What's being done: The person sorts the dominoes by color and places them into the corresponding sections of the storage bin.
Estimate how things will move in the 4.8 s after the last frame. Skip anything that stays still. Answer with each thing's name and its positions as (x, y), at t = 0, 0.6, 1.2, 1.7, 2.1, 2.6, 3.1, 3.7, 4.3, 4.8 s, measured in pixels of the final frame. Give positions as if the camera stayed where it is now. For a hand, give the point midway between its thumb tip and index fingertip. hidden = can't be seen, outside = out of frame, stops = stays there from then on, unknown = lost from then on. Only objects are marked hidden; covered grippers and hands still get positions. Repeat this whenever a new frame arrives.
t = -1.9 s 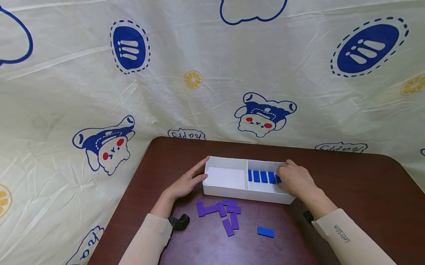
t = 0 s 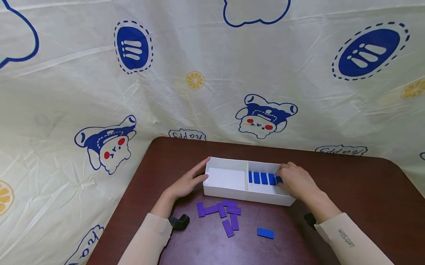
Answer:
right hand: (283, 179) (283, 180) (282, 185) (282, 188) (281, 195) (278, 204) (277, 215) (274, 227) (272, 233) (270, 236)

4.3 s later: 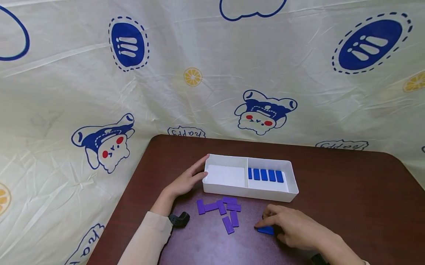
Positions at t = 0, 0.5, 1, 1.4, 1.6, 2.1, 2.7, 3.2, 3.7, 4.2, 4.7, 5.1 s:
blue domino: (266, 230) (265, 231) (267, 229) (268, 229) (269, 228) (268, 225) (267, 226) (266, 225) (264, 218) (265, 207) (266, 195) (266, 187)
right hand: (272, 230) (270, 232) (271, 230) (270, 231) (270, 230) (268, 228) (269, 227) (268, 226) (267, 217) (269, 206) (270, 197) (270, 188)

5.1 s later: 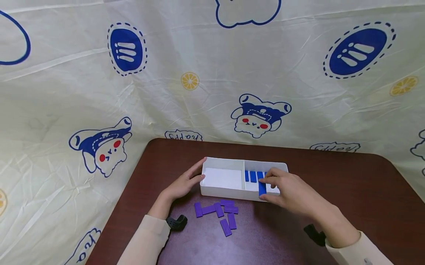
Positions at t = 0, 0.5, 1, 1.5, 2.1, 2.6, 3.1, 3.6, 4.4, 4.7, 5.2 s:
blue domino: (262, 188) (261, 182) (259, 178) (258, 178) (254, 180) (252, 182) (249, 183) stops
right hand: (267, 189) (265, 183) (263, 179) (261, 178) (258, 181) (256, 183) (254, 184) stops

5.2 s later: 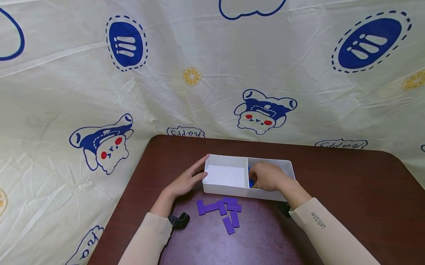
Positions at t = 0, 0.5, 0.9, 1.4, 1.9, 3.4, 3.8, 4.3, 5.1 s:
right hand: (257, 184) (257, 184) (257, 183) (257, 181) (261, 177) (287, 172) stops

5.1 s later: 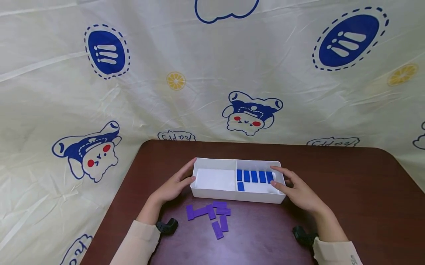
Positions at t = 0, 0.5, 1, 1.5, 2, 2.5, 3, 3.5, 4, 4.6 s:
purple domino: (190, 213) (190, 213) (190, 213) (190, 213) (190, 211) (189, 211) (186, 209) (181, 195) (181, 184) (192, 177)
left hand: (203, 166) (198, 171) (195, 187) (198, 205) (200, 211) (199, 210) (196, 208) (191, 194) (192, 183) (202, 177)

